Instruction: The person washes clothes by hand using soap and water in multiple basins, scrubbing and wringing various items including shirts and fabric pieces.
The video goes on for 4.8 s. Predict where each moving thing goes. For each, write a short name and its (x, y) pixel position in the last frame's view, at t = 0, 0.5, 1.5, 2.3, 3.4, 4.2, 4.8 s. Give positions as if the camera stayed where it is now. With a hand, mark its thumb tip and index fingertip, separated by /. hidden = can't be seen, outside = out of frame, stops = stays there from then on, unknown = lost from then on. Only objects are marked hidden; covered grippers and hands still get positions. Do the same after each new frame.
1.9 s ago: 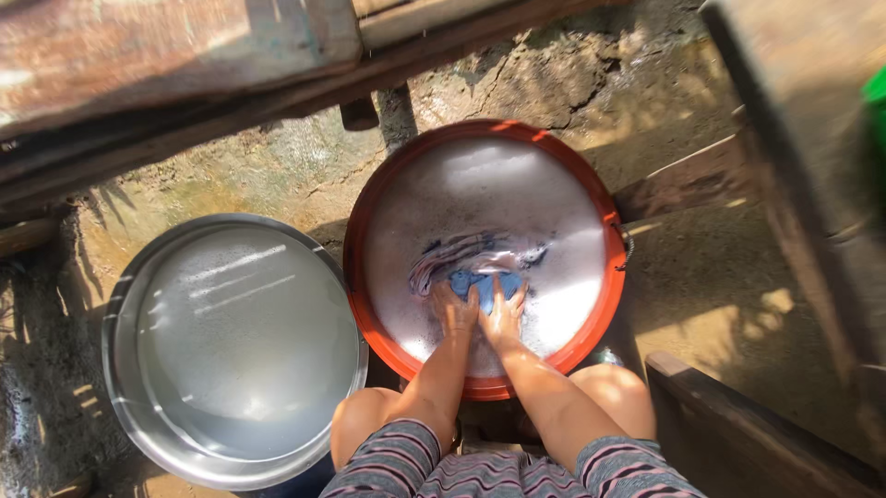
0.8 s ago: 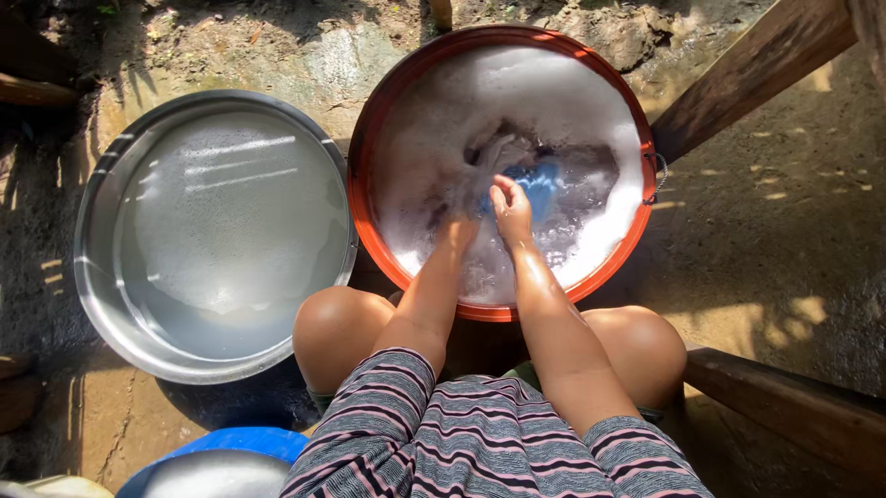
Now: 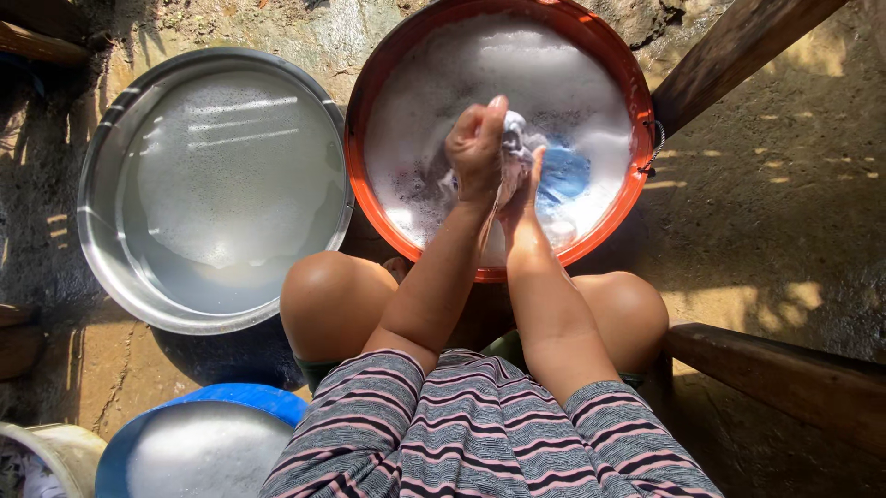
white garment with navy trim: (507, 159) (461, 169) (497, 191) (462, 207) (463, 173) (445, 188) (454, 211)
left hand: (501, 99)/(505, 126) (401, 123)/(388, 131) (528, 159)/(514, 158) (447, 180)/(445, 171) (498, 222)/(487, 208) (500, 171)/(488, 172) (437, 203)/(419, 195)
right hand: (538, 147)/(507, 135) (502, 137)/(510, 139) (513, 166)/(507, 148) (476, 204)/(479, 178) (488, 193)/(486, 189) (499, 159)/(479, 156) (477, 227)/(485, 224)

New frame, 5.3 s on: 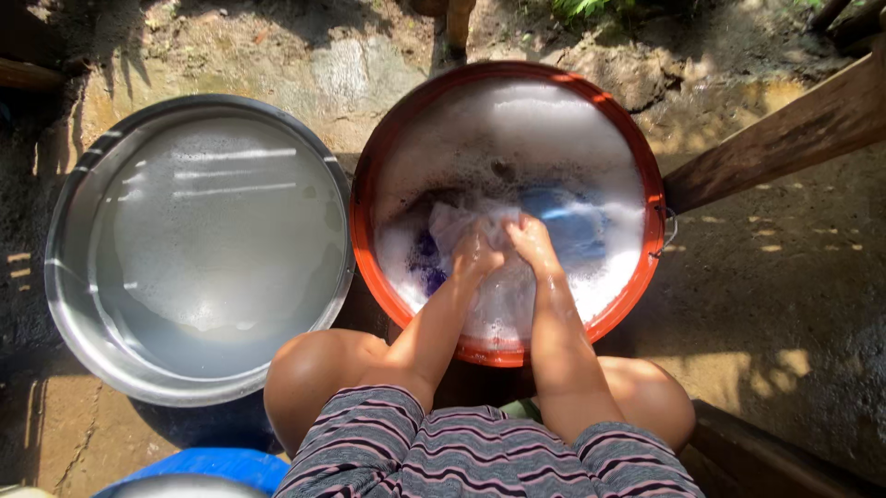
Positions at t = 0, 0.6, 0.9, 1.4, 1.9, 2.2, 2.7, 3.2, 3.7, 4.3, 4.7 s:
white garment with navy trim: (482, 242) (555, 203) (538, 219) (474, 234) (496, 227) (474, 152) (514, 172) (525, 160) (538, 179) (510, 196) (420, 178)
left hand: (499, 231)/(491, 221) (544, 133)/(544, 142) (529, 208)/(537, 198) (480, 238)/(469, 215) (534, 173)/(528, 187) (411, 117)/(417, 122) (464, 158)/(484, 151) (500, 174)/(488, 143) (472, 169)/(483, 152) (498, 187)/(506, 156) (414, 167)/(418, 159)
right hand: (504, 222)/(502, 221) (531, 190)/(514, 179) (535, 192)/(517, 180) (485, 249)/(501, 219) (493, 208)/(496, 189) (543, 173)/(533, 166) (560, 165)/(553, 150) (578, 174)/(546, 133) (533, 175)/(527, 164) (544, 168)/(502, 164) (478, 167)/(474, 155)

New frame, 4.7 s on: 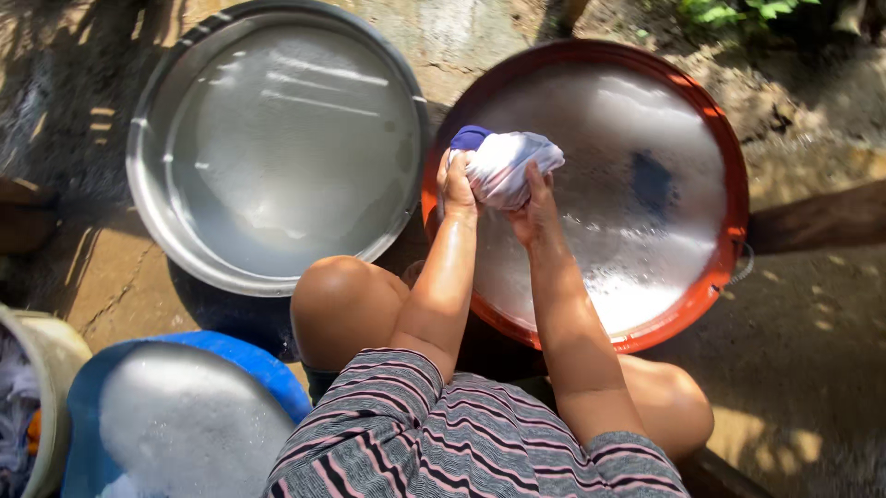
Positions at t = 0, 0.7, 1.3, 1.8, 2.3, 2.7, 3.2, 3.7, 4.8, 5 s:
white garment with navy trim: (504, 163) (385, 201) stops
light blue cloth: (651, 183) (651, 183) (641, 211) (634, 234) (679, 250) (574, 242) (549, 225) (569, 212) (641, 212) (628, 218)
left hand: (464, 152)/(470, 144) (496, 164)/(493, 155) (561, 232)/(552, 225) (613, 236)/(598, 221) (619, 250)/(616, 221) (518, 198)/(514, 192) (509, 199)/(477, 190) (496, 185)/(484, 176) (605, 235)/(596, 210) (585, 228)/(581, 208)
right hand: (532, 165)/(528, 152) (519, 181)/(517, 171) (545, 255)/(557, 244) (591, 232)/(576, 224) (611, 202)/(585, 184) (569, 201)/(553, 203) (533, 221)/(557, 218) (552, 223)/(573, 211) (571, 214)/(563, 195) (556, 214)/(556, 199)

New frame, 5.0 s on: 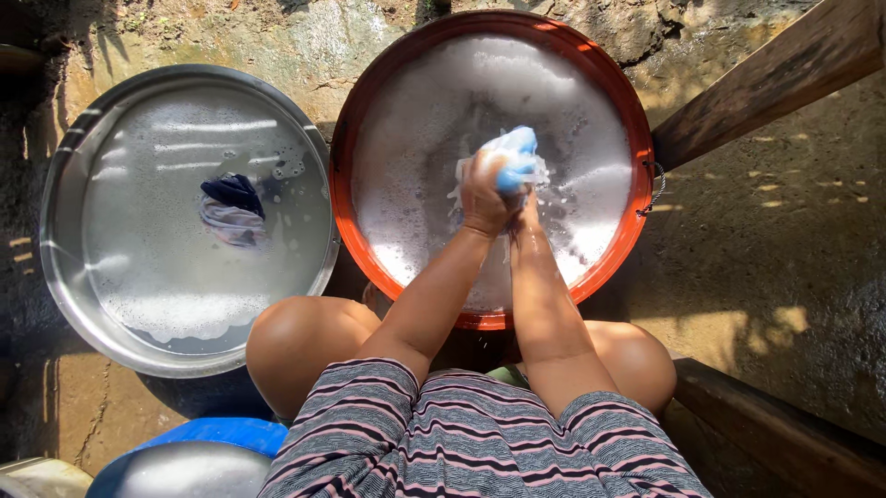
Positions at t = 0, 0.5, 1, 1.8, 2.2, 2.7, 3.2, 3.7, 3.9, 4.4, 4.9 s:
light blue cloth: (511, 159) (468, 212) (465, 227) (476, 233) (504, 208) (477, 214) (500, 203) (454, 230) (474, 210) (486, 173) (485, 199)
left hand: (520, 177)/(512, 158) (443, 212)/(434, 190) (453, 188)/(434, 176) (466, 219)/(455, 208) (512, 204)/(503, 201) (449, 164)/(441, 174) (508, 206)/(499, 193) (452, 206)/(445, 200) (485, 202)/(479, 198) (498, 175)/(478, 156) (469, 259)/(448, 218)
right hand: (499, 170)/(498, 154) (498, 221)/(505, 183) (475, 197)/(486, 197) (480, 226)/(495, 204) (524, 186)/(500, 171) (492, 194)/(500, 189) (510, 188)/(485, 181) (473, 210)/(468, 213) (503, 206)/(465, 202) (494, 163)/(486, 161) (465, 230)/(485, 203)

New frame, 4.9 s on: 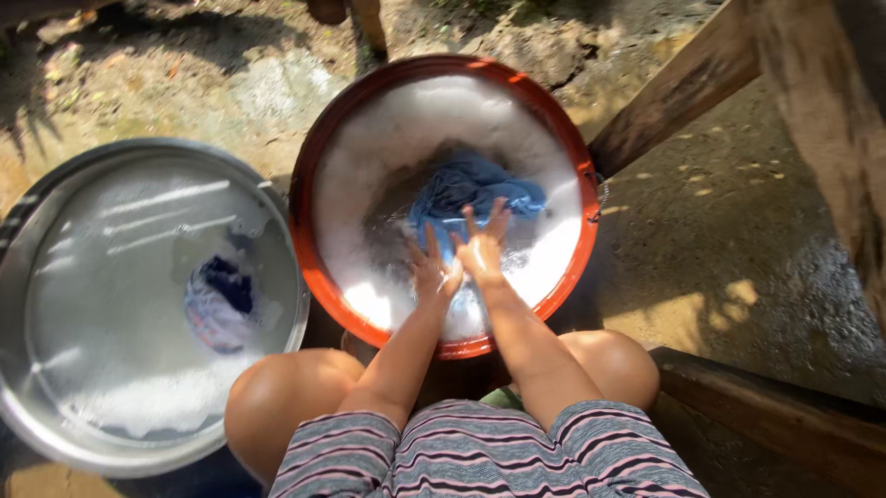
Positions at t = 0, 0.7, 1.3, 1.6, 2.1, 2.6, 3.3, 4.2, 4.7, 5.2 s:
light blue cloth: (468, 201) (492, 160) (494, 171) (473, 195) (560, 197) (491, 194) (493, 128) (476, 145) (437, 159) (347, 137)
left hand: (462, 261)/(434, 224) (522, 159)/(492, 165) (491, 171)/(471, 151) (414, 209)/(378, 169) (476, 242)/(464, 189) (493, 233)/(485, 201) (482, 141)/(459, 115) (468, 146)/(468, 130) (442, 163)/(414, 145) (335, 131)/(319, 147)
right hand: (453, 234)/(469, 204) (529, 174)/(490, 167) (490, 158)/(490, 146) (518, 161)/(564, 141) (522, 212)/(523, 201) (492, 186)/(488, 167) (546, 135)/(528, 106) (495, 115)/(456, 125) (442, 149)/(420, 157) (375, 111)/(346, 127)

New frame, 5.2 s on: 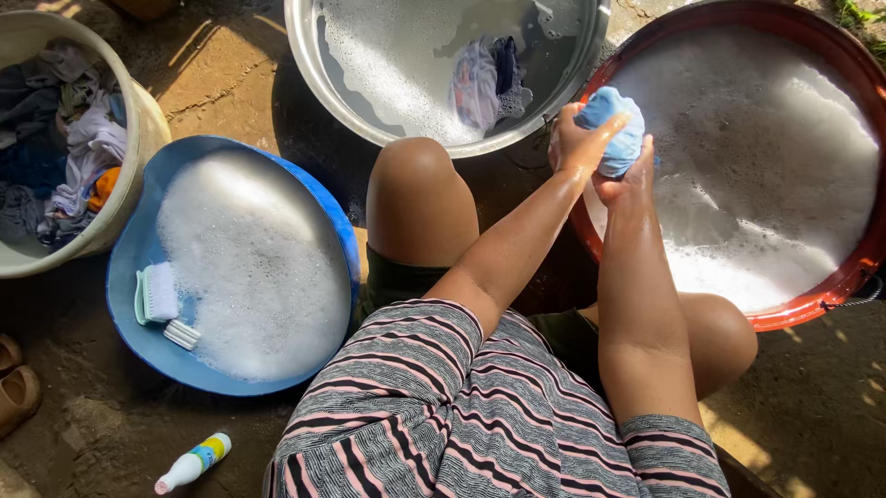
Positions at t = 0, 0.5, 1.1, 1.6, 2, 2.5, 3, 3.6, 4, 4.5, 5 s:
light blue cloth: (612, 130) (520, 75) (489, 93) (473, 155) (496, 52) (447, 124) (459, 165) (468, 55) (455, 116) (466, 148) (448, 152)
left hand: (625, 120)/(585, 112) (485, 72)/(471, 78) (445, 107)/(421, 95) (481, 117)/(470, 121) (525, 71)/(511, 42) (392, 107)/(390, 127) (447, 143)/(433, 136) (501, 75)/(485, 45) (429, 120)/(416, 120) (464, 154)/(463, 147) (402, 105)/(396, 106)
right hand: (650, 136)/(614, 120) (541, 52)/(556, 56) (482, 81)/(517, 61) (486, 114)/(483, 127) (509, 36)/(489, 42) (479, 88)/(491, 89) (465, 143)/(482, 133) (484, 71)/(464, 64) (459, 69)/(457, 83) (479, 100)/(492, 123) (483, 104)/(479, 99)

